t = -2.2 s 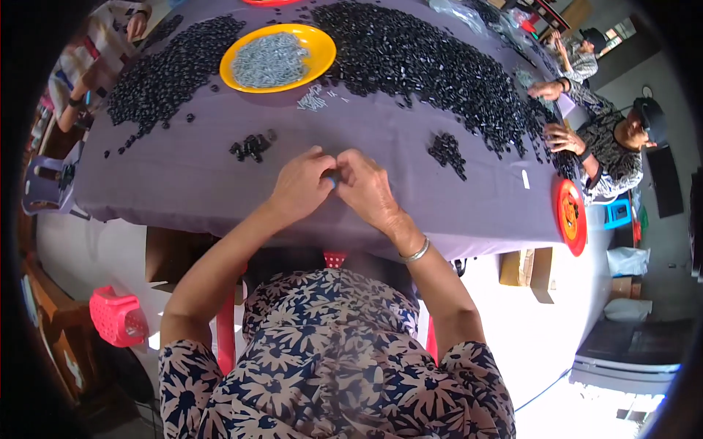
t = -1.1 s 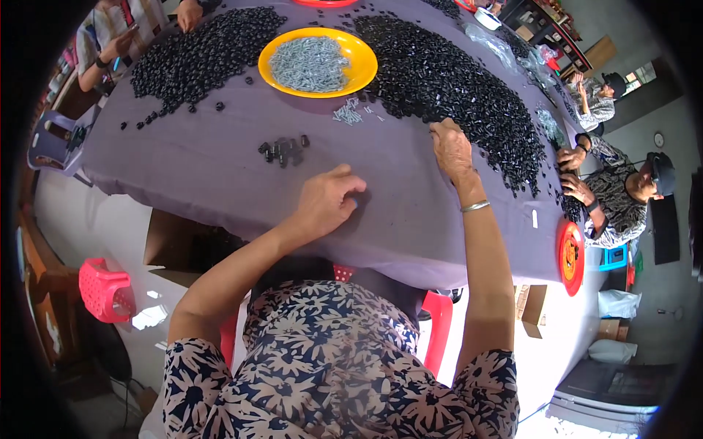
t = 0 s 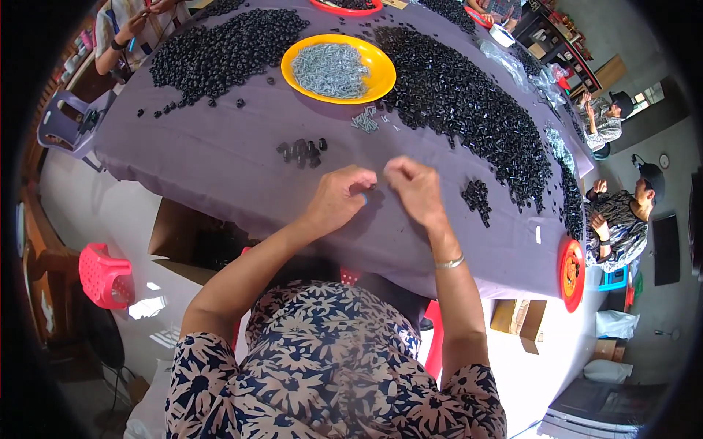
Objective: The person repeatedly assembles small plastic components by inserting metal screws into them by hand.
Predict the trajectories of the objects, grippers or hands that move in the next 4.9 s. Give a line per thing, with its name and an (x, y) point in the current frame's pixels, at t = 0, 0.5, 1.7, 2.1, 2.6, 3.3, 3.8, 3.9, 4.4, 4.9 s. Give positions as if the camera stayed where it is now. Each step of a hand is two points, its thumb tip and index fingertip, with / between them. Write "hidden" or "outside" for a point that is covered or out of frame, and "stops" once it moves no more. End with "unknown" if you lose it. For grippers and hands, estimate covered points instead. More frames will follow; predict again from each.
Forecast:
small black plastic shell: (371, 187) hidden hidden (369, 198) stops
small silver screw: hidden hidden (415, 154) (382, 194) (379, 196) hidden hidden hidden (377, 197) (376, 200)
left hand: (358, 193)/(373, 178) (356, 202)/(371, 194) (359, 206)/(371, 200) (361, 200)/(372, 194) (361, 201)/(371, 195) (361, 201)/(369, 194) (359, 199)/(366, 194) (358, 199)/(365, 194) (356, 200)/(369, 194) (358, 203)/(371, 198)
right hand: (387, 173)/(387, 172) (390, 128)/(398, 125) (419, 146)/(415, 148) (388, 191)/(386, 192) (385, 193)/(386, 191) (384, 196)/(380, 192) (383, 196)/(380, 194) (382, 197)/(380, 196) (452, 152)/(453, 150) (442, 152)/(446, 151)

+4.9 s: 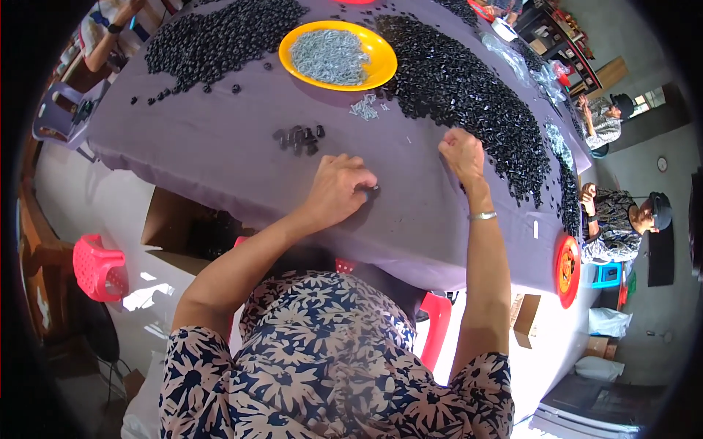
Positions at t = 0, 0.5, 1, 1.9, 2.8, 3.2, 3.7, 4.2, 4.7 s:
small black plastic cap: hidden (395, 174) (384, 184) (378, 186) hidden hidden hidden hidden hidden
left hand: (357, 191)/(370, 186) (361, 190)/(373, 184) (363, 190)/(371, 186) (360, 188)/(367, 184) (371, 186)/(374, 173) (366, 189)/(373, 176) (359, 168)/(375, 168) (352, 167)/(371, 162) (406, 204)/(411, 171)
right hand: (444, 143)/(448, 141) (397, 176)/(394, 170) (386, 187)/(385, 179) (386, 187)/(383, 180) (370, 199)/(379, 186) (369, 197)/(381, 189) (392, 192)/(393, 182) (368, 201)/(390, 186) (375, 198)/(378, 190)

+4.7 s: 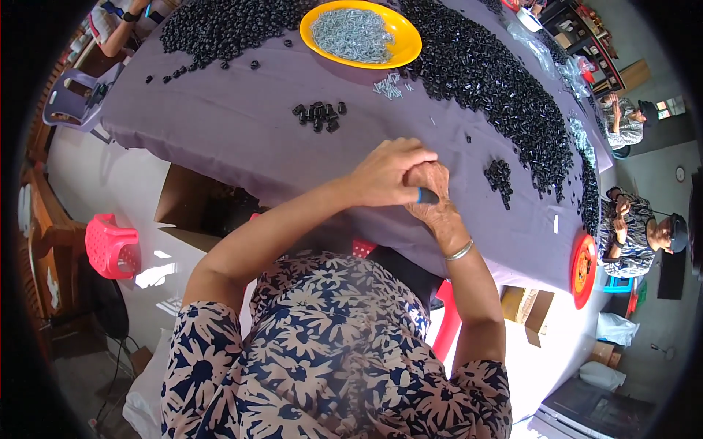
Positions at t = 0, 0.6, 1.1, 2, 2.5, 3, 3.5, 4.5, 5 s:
handful of black plastic parts: hidden hidden hidden (436, 82) (462, 133) (473, 146) stops
left hand: (427, 187)/(433, 153) (437, 174)/(430, 161) (401, 161)/(408, 136) (383, 171)/(398, 157) stops
right hand: (394, 180)/(398, 172) (394, 181)/(398, 173) (383, 170)/(384, 154) (428, 88)/(437, 76) (455, 134)/(460, 125) (519, 148)/(515, 147) (470, 146)/(470, 142) (460, 133)/(460, 129) (485, 129)/(485, 124)

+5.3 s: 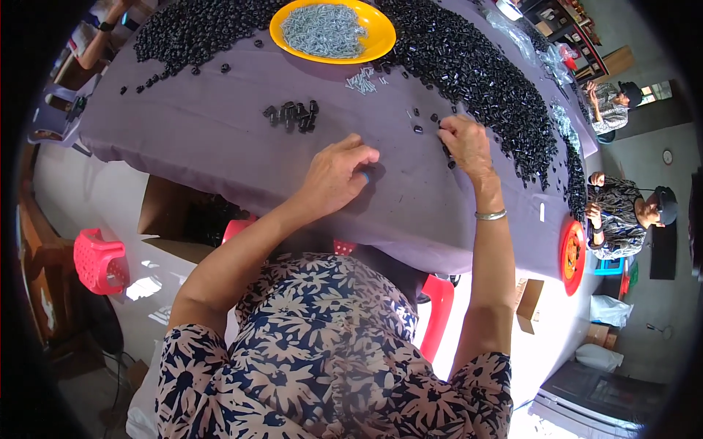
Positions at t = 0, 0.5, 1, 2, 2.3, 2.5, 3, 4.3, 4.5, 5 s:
small black plastic shell: hidden (405, 148) (363, 159) (349, 153) (349, 152) (351, 153) (352, 155) (345, 152) (368, 168) (369, 169)
small silver screw: hidden hidden hidden (373, 149) (358, 153) (360, 153) hidden (355, 152) (378, 168) (378, 168)
left hand: (356, 172)/(372, 158) (357, 168)/(374, 148) (348, 165)/(366, 151) (337, 157)/(352, 152) (338, 158)/(351, 153) (338, 157)/(351, 152) (337, 156)/(350, 151) (331, 156)/(346, 148) (348, 168)/(368, 162) (354, 171)/(372, 166)
right hand: (445, 130)/(446, 125) (409, 149)/(406, 144) (390, 147)/(391, 148) (379, 143)/(375, 144) (366, 147)/(364, 147) (366, 147)/(365, 146) (365, 147)/(363, 145) (394, 139)/(392, 132) (428, 129)/(424, 118) (416, 143)/(412, 132)

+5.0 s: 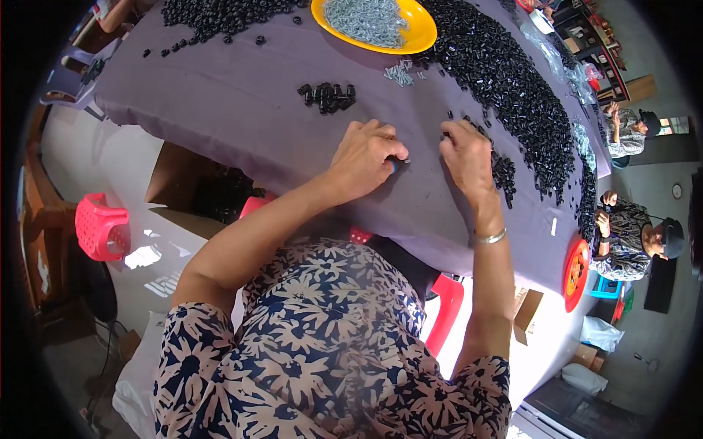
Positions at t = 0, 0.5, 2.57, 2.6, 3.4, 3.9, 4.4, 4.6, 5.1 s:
small black plastic shell: (399, 161) (397, 159) hidden hidden hidden (350, 103) hidden hidden hidden
small black plastic cap: (445, 135) (415, 158) hidden hidden hidden hidden hidden hidden hidden
left hand: (382, 161)/(402, 159) (385, 161)/(399, 160) (388, 157)/(385, 151) (388, 157)/(385, 152) (380, 153)/(391, 142) (336, 113)/(349, 91) (384, 143)/(400, 110) (382, 146)/(398, 114) (379, 149)/(398, 129)
right hand: (446, 142)/(444, 131) (417, 161)/(415, 151) (394, 166)/(404, 154) (394, 165)/(405, 154) (421, 159)/(423, 157) (464, 116)/(462, 117) (425, 133)/(425, 130) (405, 142)/(403, 140) (428, 98)/(427, 96)

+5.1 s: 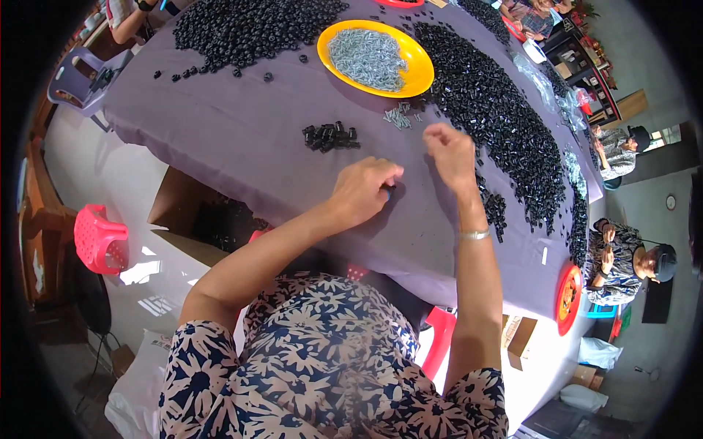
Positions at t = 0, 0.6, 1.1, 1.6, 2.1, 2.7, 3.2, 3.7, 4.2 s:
small black plastic shell: (390, 184) (391, 191) (397, 197) (397, 197) (394, 195) (392, 195) (395, 198) (398, 201) (401, 205)
small silver screw: hidden hidden (418, 193) (405, 198) hidden hidden hidden hidden (409, 205)
left hand: (378, 188)/(396, 170) (379, 194)/(395, 189) (384, 198)/(397, 195) (386, 199)/(394, 196) (386, 200)/(394, 196) (385, 199)/(395, 195) (379, 193)/(386, 190) (377, 197)/(393, 196) (389, 204)/(402, 202)
right hand: (425, 140)/(424, 138) (418, 118)/(422, 116) (420, 189)/(419, 185) (412, 194)/(410, 183) (409, 192)/(406, 181) (406, 193)/(407, 184) (400, 193)/(402, 193) (451, 180)/(451, 176) (467, 167)/(468, 167)

